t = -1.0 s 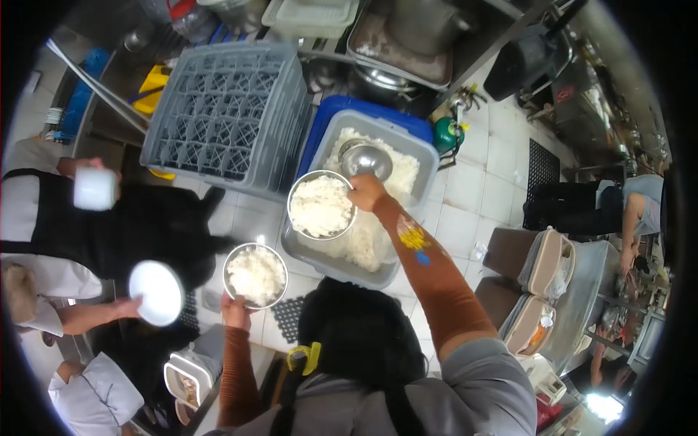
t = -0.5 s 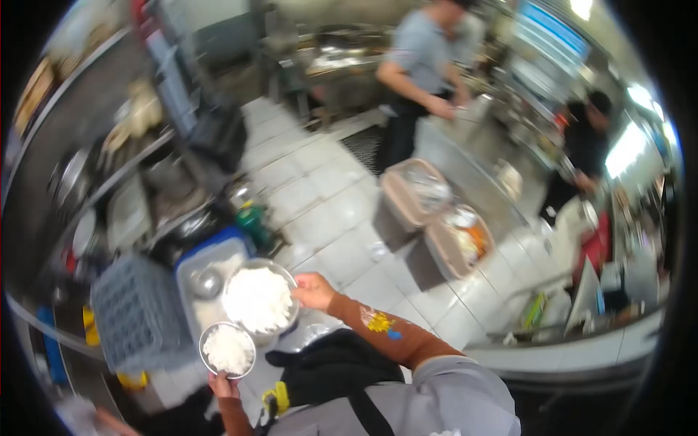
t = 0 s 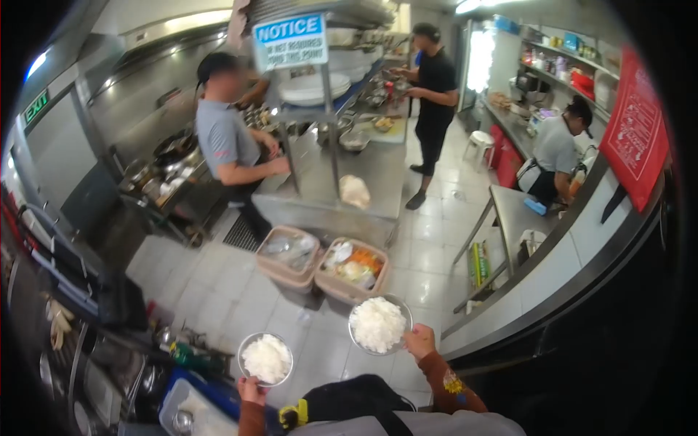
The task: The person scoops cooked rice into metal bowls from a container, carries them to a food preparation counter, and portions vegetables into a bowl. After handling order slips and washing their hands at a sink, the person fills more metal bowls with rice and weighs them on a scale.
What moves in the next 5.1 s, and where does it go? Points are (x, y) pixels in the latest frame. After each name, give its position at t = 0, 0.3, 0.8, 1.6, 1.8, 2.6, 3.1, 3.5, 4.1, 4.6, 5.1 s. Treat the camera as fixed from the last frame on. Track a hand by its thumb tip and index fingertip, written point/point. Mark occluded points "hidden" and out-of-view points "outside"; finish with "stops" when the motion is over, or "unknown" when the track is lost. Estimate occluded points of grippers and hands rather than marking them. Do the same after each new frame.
metal bowl of white rice: (266, 360) (310, 306) (410, 230) (437, 154) (444, 142) (440, 115) (437, 105) (415, 91) (400, 72) stops
metal bowl of white rice: (380, 325) (424, 286) (478, 253) (491, 164) (498, 161) (475, 118) (469, 111) (452, 97) (443, 88) (438, 88) (434, 85)
left hand: (257, 379)/(251, 370) (295, 321)/(290, 314) (393, 235)/(391, 233) (426, 156)/(424, 157) (434, 143)/(432, 144) (434, 116)/(432, 117) (432, 106)/(431, 107) (414, 93)/(412, 94) (398, 73)/(397, 74) (395, 77)/(393, 79) (395, 75)/(394, 79)
right hand: (405, 334)/(404, 336) (442, 308)/(442, 309) (487, 271)/(488, 271) (500, 175)/(501, 175) (504, 171)/(505, 170) (482, 125)/(483, 125) (477, 116)/(477, 117) (460, 102)/(460, 102) (451, 92)/(451, 92) (445, 90)/(445, 90) (441, 87)/(441, 88)

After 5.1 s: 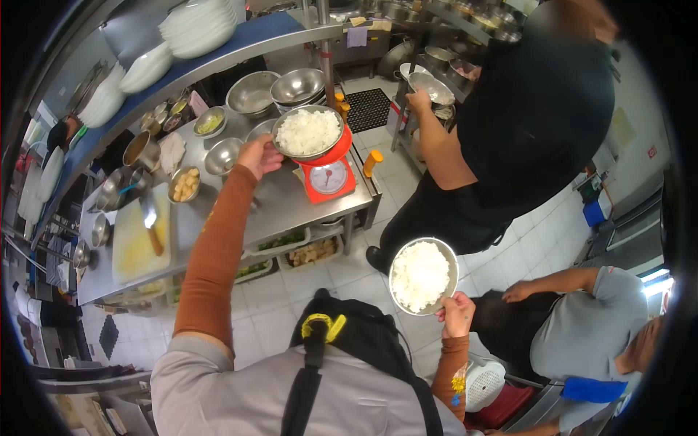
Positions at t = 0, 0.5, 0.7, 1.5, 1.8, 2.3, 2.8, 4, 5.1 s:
metal bowl of white rice: (308, 132) (308, 132) (309, 132) (196, 216) (204, 268) (219, 288) (218, 290) (182, 254) (85, 294)
metal bowl of white rice: (423, 276) (409, 261) (394, 230) (315, 129) (317, 129) (319, 130) (319, 130) (310, 127) (99, 325)
left hand: (271, 134)/(274, 143) (266, 136)/(268, 143) (280, 134)/(279, 139) (174, 244)/(175, 246) (187, 298)/(187, 300) (201, 319)/(205, 322) (203, 321)/(208, 326) (187, 268)/(190, 271) (110, 368)/(112, 368)
right hand: (445, 300)/(443, 298) (435, 283)/(435, 283) (427, 251)/(427, 253) (349, 126)/(349, 128) (349, 126)/(352, 133) (361, 124)/(363, 130) (356, 125)/(357, 130) (346, 123)/(350, 124) (97, 315)/(96, 312)

